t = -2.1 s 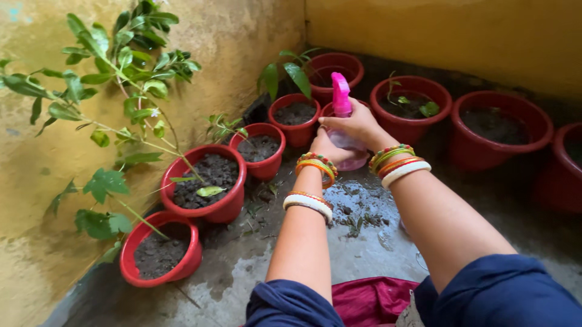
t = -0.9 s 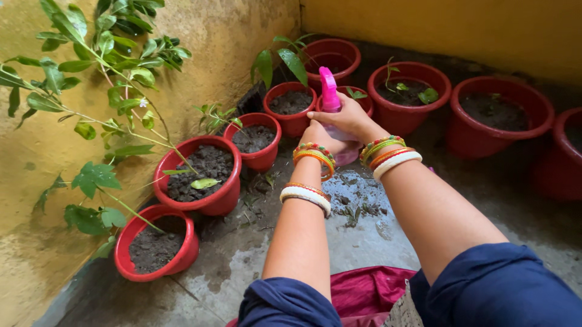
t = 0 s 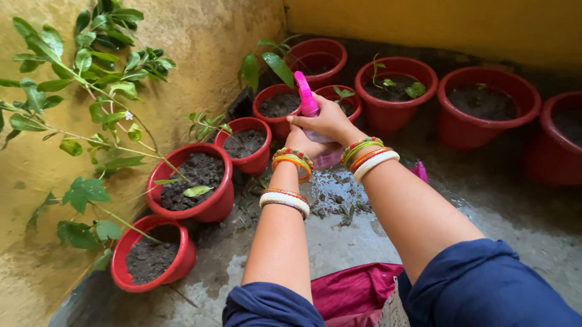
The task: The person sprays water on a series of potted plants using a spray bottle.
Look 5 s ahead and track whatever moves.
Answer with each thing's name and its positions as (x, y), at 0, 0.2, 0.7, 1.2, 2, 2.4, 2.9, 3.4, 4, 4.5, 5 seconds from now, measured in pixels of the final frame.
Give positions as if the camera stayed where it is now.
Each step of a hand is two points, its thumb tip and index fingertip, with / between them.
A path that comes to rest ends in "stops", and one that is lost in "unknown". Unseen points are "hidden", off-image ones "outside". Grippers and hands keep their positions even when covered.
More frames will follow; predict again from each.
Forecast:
pink spray bottle: (316, 123) (315, 122) (314, 124) (315, 125) (317, 125) (317, 117) (313, 102) stops
left hand: (343, 144)/(307, 109) (342, 145)/(306, 109) (340, 146)/(296, 116) (343, 148)/(305, 119) (342, 149)/(318, 123) (340, 143)/(317, 107) (345, 124)/(306, 78) (343, 126)/(318, 90) (342, 127)/(321, 90) stops
right hand: (291, 121)/(301, 106) (292, 119)/(301, 110) (290, 121)/(299, 113) (292, 122)/(303, 112) (293, 121)/(304, 108) (291, 116)/(302, 92) (287, 101)/(296, 73) (288, 100)/(297, 81) (287, 103)/(297, 84) stops

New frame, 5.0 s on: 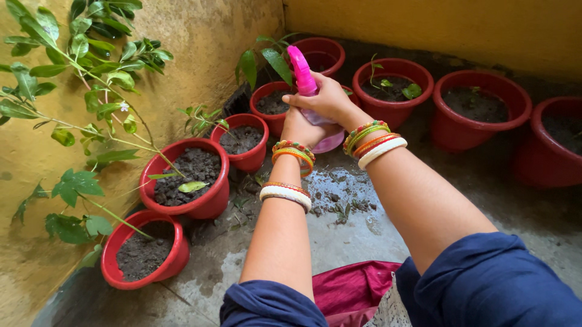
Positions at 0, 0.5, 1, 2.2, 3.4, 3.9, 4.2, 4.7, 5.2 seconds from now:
pink spray bottle: (314, 103) (312, 101) (310, 106) (319, 110) (358, 114) (358, 117) (359, 118) (366, 125) (365, 125)
left hand: (341, 127)/(321, 92) (340, 126)/(309, 82) (338, 129)/(302, 85) (348, 133)/(322, 91) (376, 138)/(355, 104) (377, 137)/(356, 106) (377, 140)/(356, 107) (378, 148)/(356, 116) (379, 151)/(358, 118)
right hand: (286, 101)/(295, 77) (285, 99)/(294, 81) (282, 104)/(291, 91) (293, 106)/(301, 96) (335, 102)/(344, 100) (336, 104)/(343, 108) (337, 105)/(345, 106) (343, 113)/(350, 112) (343, 113)/(350, 112)

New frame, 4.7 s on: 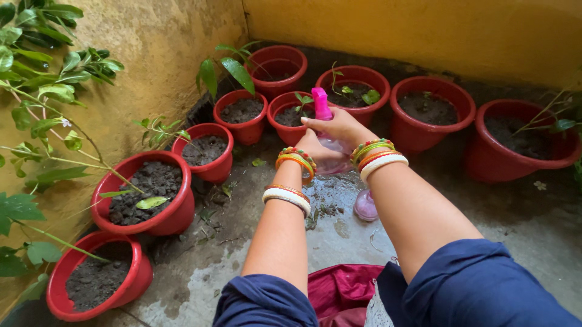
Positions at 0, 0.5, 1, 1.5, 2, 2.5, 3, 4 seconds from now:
pink spray bottle: (328, 132) (328, 132) (327, 130) (327, 128) (328, 125) (341, 117) (370, 114) (387, 119)
left hand: (340, 154)/(320, 122) (342, 156)/(321, 124) (342, 156)/(322, 124) (344, 157)/(323, 124) (345, 155)/(324, 122) (355, 150)/(334, 113) (386, 150)/(356, 115) (402, 155)/(373, 121)
right hand: (305, 121)/(312, 119) (305, 121)/(313, 119) (303, 119)/(311, 118) (304, 118)/(313, 116) (304, 115)/(315, 112) (320, 104)/(330, 103) (350, 101)/(359, 99) (366, 106)/(373, 106)

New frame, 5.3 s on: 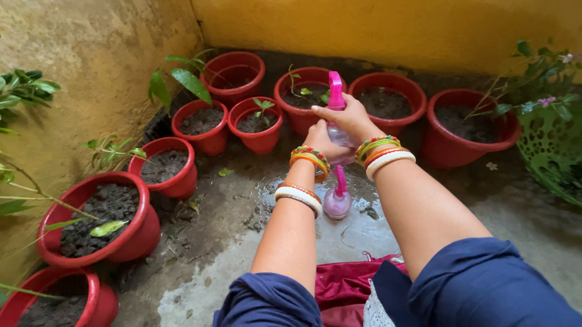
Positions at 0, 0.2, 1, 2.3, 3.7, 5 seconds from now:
pink spray bottle: (338, 119) (342, 115) (380, 115) (394, 119) (490, 117) (505, 115)
left hand: (357, 155)/(331, 123) (359, 151)/(332, 117) (392, 150)/(371, 122) (404, 153)/(382, 126) (494, 160)/(468, 127) (506, 159)/(473, 114)
right hand: (315, 109)/(326, 105) (319, 105)/(330, 98) (363, 100)/(377, 98) (376, 105)/(392, 102) (472, 97)/(487, 101) (489, 92)/(505, 97)

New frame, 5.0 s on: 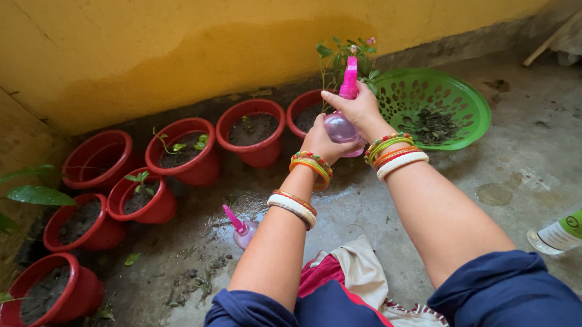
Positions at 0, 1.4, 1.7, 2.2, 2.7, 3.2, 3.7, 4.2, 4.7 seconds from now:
pink spray bottle: (346, 108) (286, 123) (276, 138) (277, 143) (279, 145) (281, 145) (281, 146) (279, 147) (241, 159)
left hand: (360, 145)/(326, 115) (316, 153)/(273, 134) (306, 168)/(262, 153) (304, 172)/(268, 162) (304, 173)/(272, 163) (306, 174)/(274, 162) (306, 173)/(277, 164) (305, 174)/(275, 165) (273, 185)/(237, 179)
right hand: (325, 94)/(341, 93) (268, 128)/(277, 109) (259, 145)/(265, 125) (258, 149)/(267, 133) (260, 150)/(270, 135) (261, 150)/(271, 137) (262, 151)/(271, 139) (260, 152)/(270, 138) (221, 171)/(228, 149)

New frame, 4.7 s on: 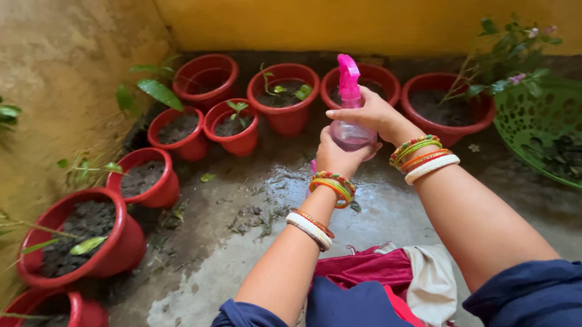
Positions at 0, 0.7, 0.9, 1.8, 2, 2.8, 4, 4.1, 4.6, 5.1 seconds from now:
pink spray bottle: (352, 111) (322, 111) (321, 111) (321, 109) (321, 110) (319, 111) (313, 114) (309, 115) (280, 123) (278, 129)
left hand: (379, 146)/(338, 130) (349, 142)/(310, 131) (349, 139)/(310, 134) (347, 141)/(310, 132) (347, 142)/(311, 132) (341, 143)/(309, 133) (341, 146)/(302, 137) (339, 147)/(300, 137) (311, 149)/(272, 147) (309, 153)/(271, 151)
right hand: (331, 115)/(340, 98) (301, 114)/(309, 105) (300, 114)/(307, 103) (299, 111)/(310, 104) (299, 110)/(308, 103) (299, 110)/(309, 104) (291, 117)/(303, 109) (287, 118)/(297, 109) (257, 127)/(266, 118) (255, 134)/(264, 123)

